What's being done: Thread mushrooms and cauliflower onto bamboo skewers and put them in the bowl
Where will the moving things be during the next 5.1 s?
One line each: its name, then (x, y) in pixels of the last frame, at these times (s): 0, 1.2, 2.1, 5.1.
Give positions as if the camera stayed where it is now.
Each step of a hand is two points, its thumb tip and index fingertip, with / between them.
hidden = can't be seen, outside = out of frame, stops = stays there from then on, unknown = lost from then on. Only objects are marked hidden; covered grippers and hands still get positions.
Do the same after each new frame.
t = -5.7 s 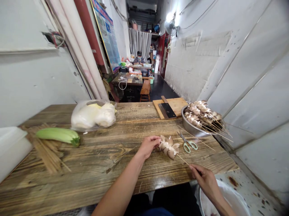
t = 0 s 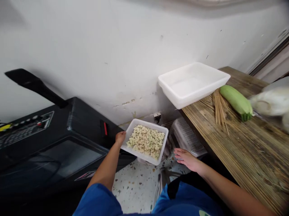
white tray of cauliflower: (145, 141) (146, 144) outside outside
left hand: (125, 133)/(126, 133) (125, 129)/(125, 129) (286, 199)/(246, 163) (241, 116)/(236, 120)
right hand: (175, 151)/(173, 150) (171, 145)/(170, 145) unknown

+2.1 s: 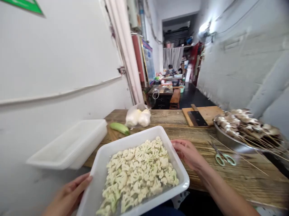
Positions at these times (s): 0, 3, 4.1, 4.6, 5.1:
white tray of cauliflower: (135, 174) (181, 145) stops
small bunch of bamboo skewers: hidden (114, 143) (111, 144) (99, 156) (114, 156)
left hand: (92, 178)/(97, 171) (117, 137)/(114, 141) (115, 138)/(112, 142) (105, 146)/(102, 155) (116, 144)/(117, 154)

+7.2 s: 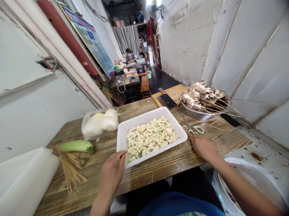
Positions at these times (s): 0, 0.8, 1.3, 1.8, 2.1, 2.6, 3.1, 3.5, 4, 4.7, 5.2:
single bamboo skewer: hidden (199, 138) (176, 152) (164, 170) (162, 165) (160, 156) (159, 154) (160, 154) (159, 152) stops
cauliflower floret: hidden hidden (145, 123) (138, 116) (136, 118) (133, 116) (134, 116) (134, 115) (136, 117) stops
left hand: (126, 155)/(127, 152) (136, 145)/(137, 143) (147, 125)/(146, 127) (137, 121)/(136, 120) (135, 121)/(133, 120) (132, 121)/(130, 118) (132, 121)/(130, 116) (132, 120)/(131, 118) (134, 120)/(133, 119) stops

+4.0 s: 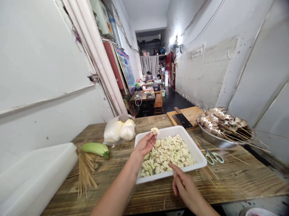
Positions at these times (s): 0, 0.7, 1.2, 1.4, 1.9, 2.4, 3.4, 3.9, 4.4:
left hand: (152, 134)/(152, 132) (153, 135)/(152, 133) (153, 135)/(152, 133) (154, 135)/(153, 134) (158, 136)/(157, 135) (155, 135)/(155, 135) (155, 137)/(155, 137) stops

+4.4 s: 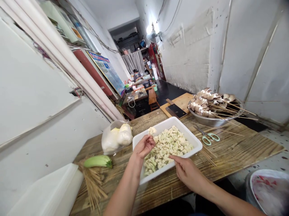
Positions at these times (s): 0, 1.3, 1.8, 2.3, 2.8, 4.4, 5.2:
single bamboo skewer: (177, 163) (175, 161) (174, 160) (173, 159) (172, 157) (180, 161) (181, 163)
left hand: (150, 135)/(148, 136) (147, 133)/(146, 134) (147, 132)/(147, 133) (148, 133)/(148, 132) (149, 132)/(148, 129) (149, 133)/(148, 132) (153, 135)/(150, 135)
right hand: (175, 162)/(167, 157) (160, 144)/(155, 145) (159, 146)/(155, 146) (157, 146)/(154, 142) (157, 142)/(155, 139) (162, 145)/(158, 142) (162, 146)/(158, 144)

